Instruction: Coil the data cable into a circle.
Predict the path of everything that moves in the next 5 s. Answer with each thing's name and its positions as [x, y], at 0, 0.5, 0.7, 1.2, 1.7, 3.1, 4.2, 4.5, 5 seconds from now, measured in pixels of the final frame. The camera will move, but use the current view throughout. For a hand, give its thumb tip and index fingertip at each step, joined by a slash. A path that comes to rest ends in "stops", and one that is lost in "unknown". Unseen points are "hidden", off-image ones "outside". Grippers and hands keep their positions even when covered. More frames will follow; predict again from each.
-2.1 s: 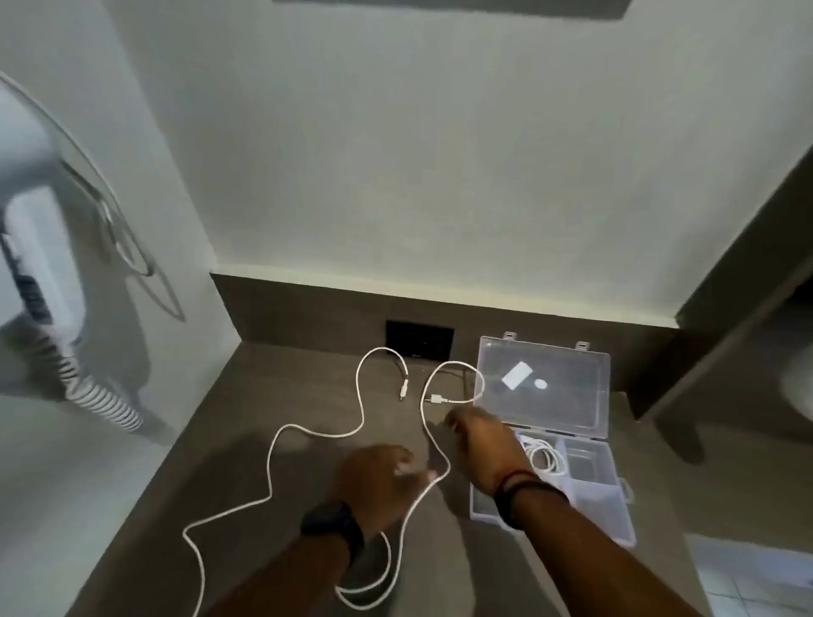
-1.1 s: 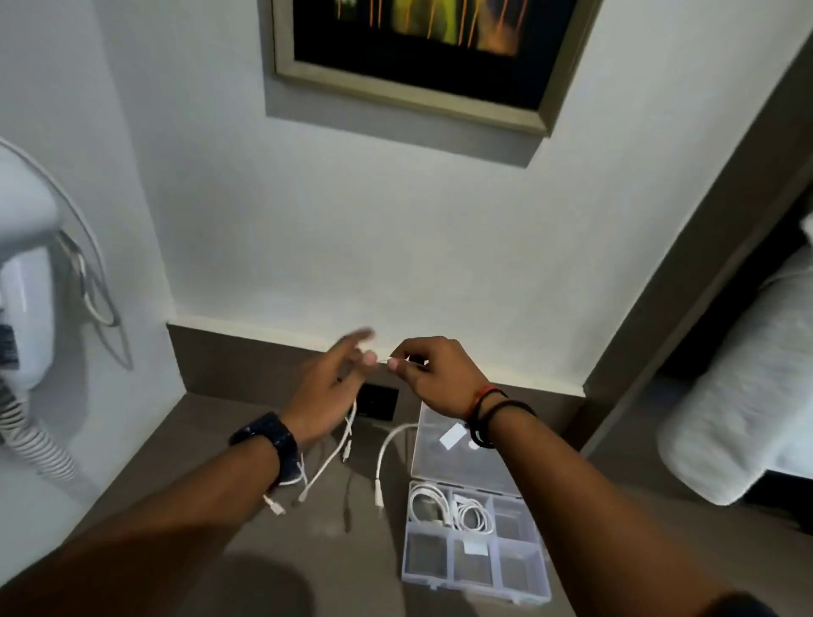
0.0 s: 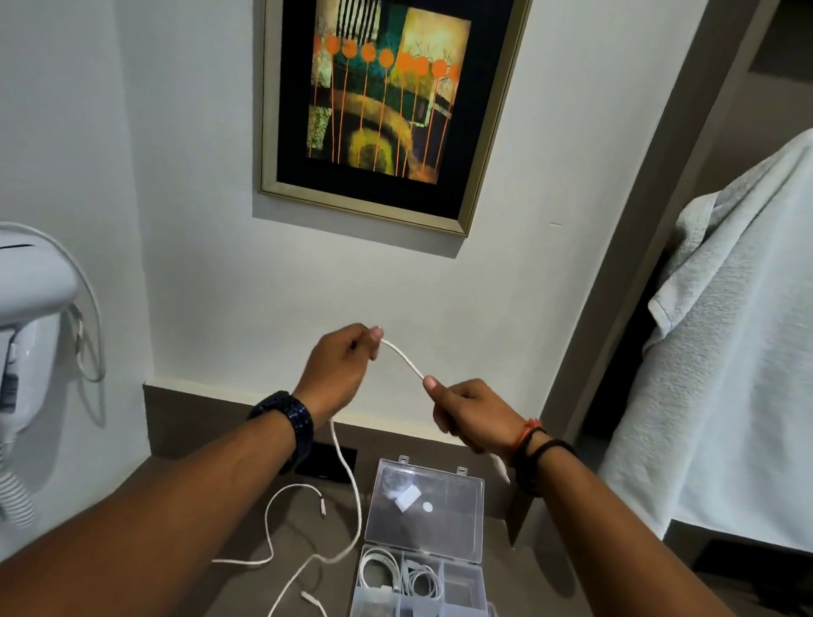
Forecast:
white data cable: [340, 455] [395, 358] [408, 353] [411, 303] [410, 298] [398, 314] [433, 307] stops
left hand: [379, 323]/[374, 358] [394, 344]/[378, 383] [402, 341]/[366, 384] [399, 303]/[369, 352] [380, 252]/[360, 307] [389, 304]/[388, 313] [412, 295]/[438, 300] [419, 322]/[432, 309] [421, 328]/[434, 304]
right hand: [423, 373]/[448, 427] [394, 278]/[402, 254] [426, 286]/[436, 280] [440, 232]/[442, 225] [401, 253]/[416, 321] [400, 300]/[432, 366] [453, 272]/[473, 319] [455, 279]/[477, 325] [461, 286]/[483, 329]

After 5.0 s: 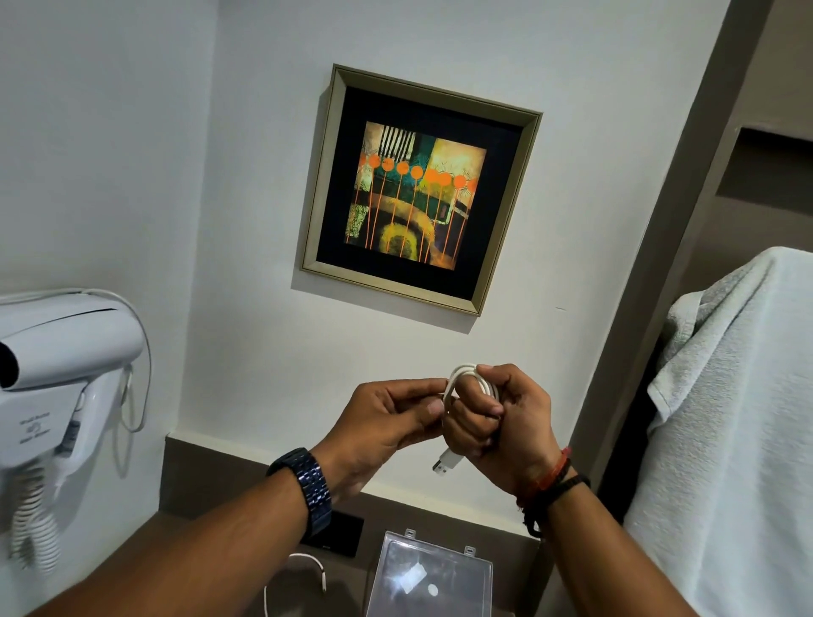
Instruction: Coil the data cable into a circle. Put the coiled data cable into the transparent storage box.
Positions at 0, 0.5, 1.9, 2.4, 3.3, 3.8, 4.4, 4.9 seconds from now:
white data cable: [457, 392] [456, 415] [415, 521] outside outside outside stops
left hand: [440, 404]/[452, 382] [429, 402]/[410, 386] [402, 526]/[403, 504] outside outside outside outside outside
right hand: [477, 370]/[495, 409] [468, 375]/[442, 409] [432, 516]/[433, 510] outside outside outside outside outside

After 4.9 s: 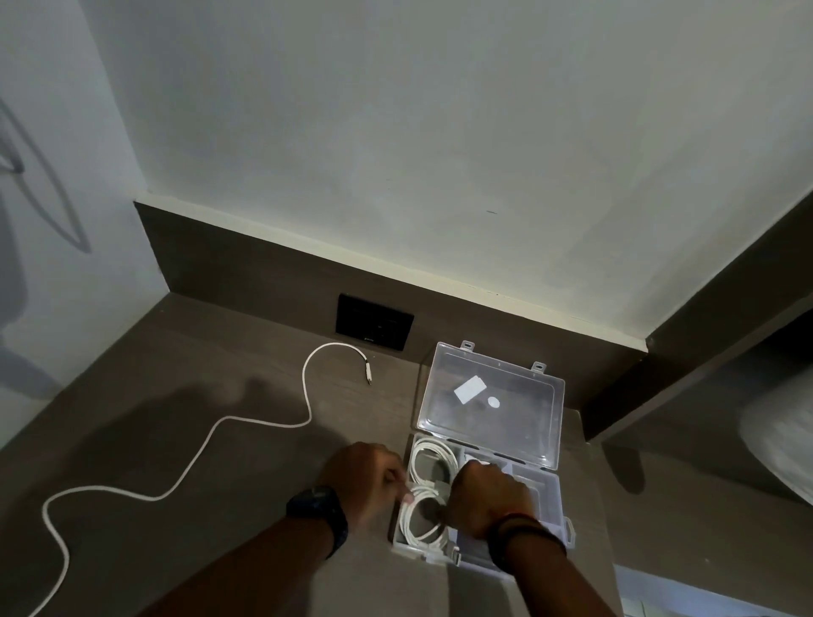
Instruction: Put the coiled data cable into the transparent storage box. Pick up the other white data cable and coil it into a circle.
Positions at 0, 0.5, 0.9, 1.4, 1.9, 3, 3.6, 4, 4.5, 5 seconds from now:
white data cable: [203, 445] [207, 401] [273, 408] [263, 101] hidden hidden hidden hidden hidden hidden
left hand: [414, 494]/[404, 483] [313, 373]/[288, 369] [295, 375]/[292, 363] [312, 130]/[269, 184] unknown
right hand: [423, 505]/[453, 489] [354, 368]/[363, 372] [341, 361]/[338, 363] [380, 275]/[425, 291] unknown

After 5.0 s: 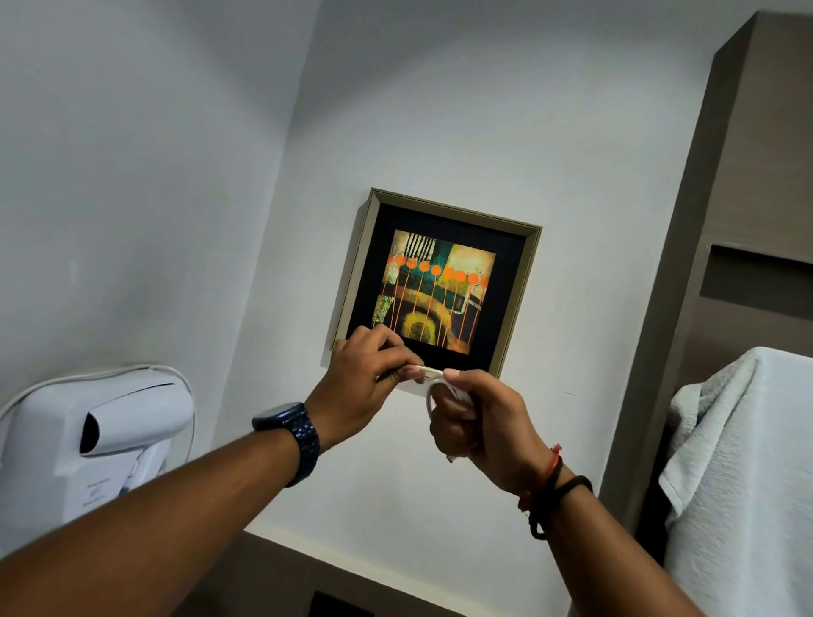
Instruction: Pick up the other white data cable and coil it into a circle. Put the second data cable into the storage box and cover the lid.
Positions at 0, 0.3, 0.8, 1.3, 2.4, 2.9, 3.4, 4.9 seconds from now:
white data cable: [445, 392] [455, 384] [472, 389] [472, 404] [466, 473] [488, 497] [471, 586] outside
left hand: [421, 364]/[420, 366] [432, 375]/[443, 365] [449, 380]/[463, 374] [448, 409]/[441, 383] [445, 456]/[436, 446] [481, 514]/[472, 472] outside/[461, 563] outside
right hand: [445, 375]/[468, 415] [468, 363]/[485, 408] [487, 368]/[505, 414] [480, 378]/[476, 424] [485, 468]/[486, 492] [503, 491]/[503, 504] [487, 573]/[480, 559] outside

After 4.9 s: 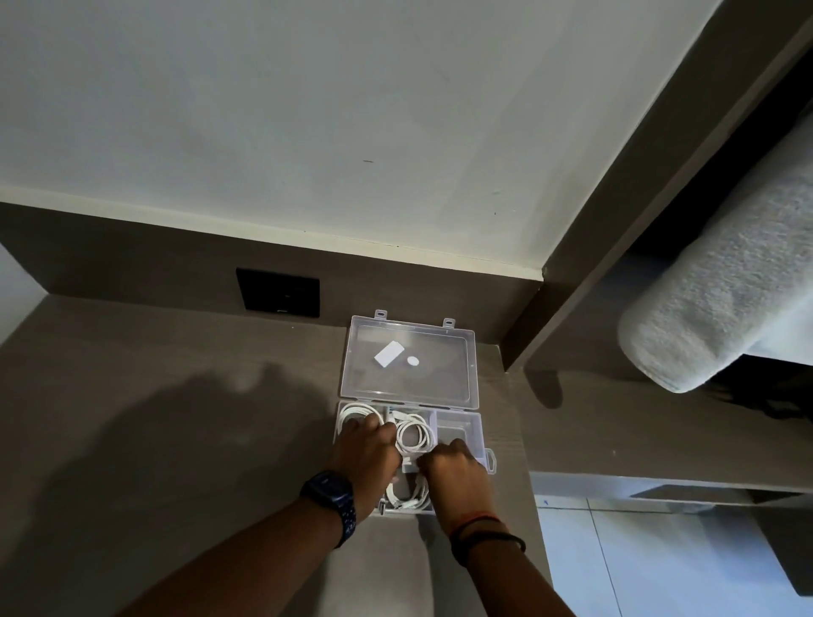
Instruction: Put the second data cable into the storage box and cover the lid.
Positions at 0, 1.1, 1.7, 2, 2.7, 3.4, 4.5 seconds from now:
transparent storage box with hinged lid: [410, 411] [410, 411] [410, 411] [410, 411] [418, 409] [423, 476] [401, 354]
left hand: [391, 477]/[386, 465] [375, 495]/[377, 497] [359, 496]/[359, 494] [388, 444]/[364, 438] [372, 366]/[363, 347] [368, 528]/[366, 486] [368, 408]/[371, 360]
right hand: [429, 463]/[425, 463] [404, 502]/[420, 502] [402, 501]/[414, 496] [422, 434]/[432, 455] [460, 362]/[500, 324] [449, 530]/[441, 466] [415, 395]/[431, 350]

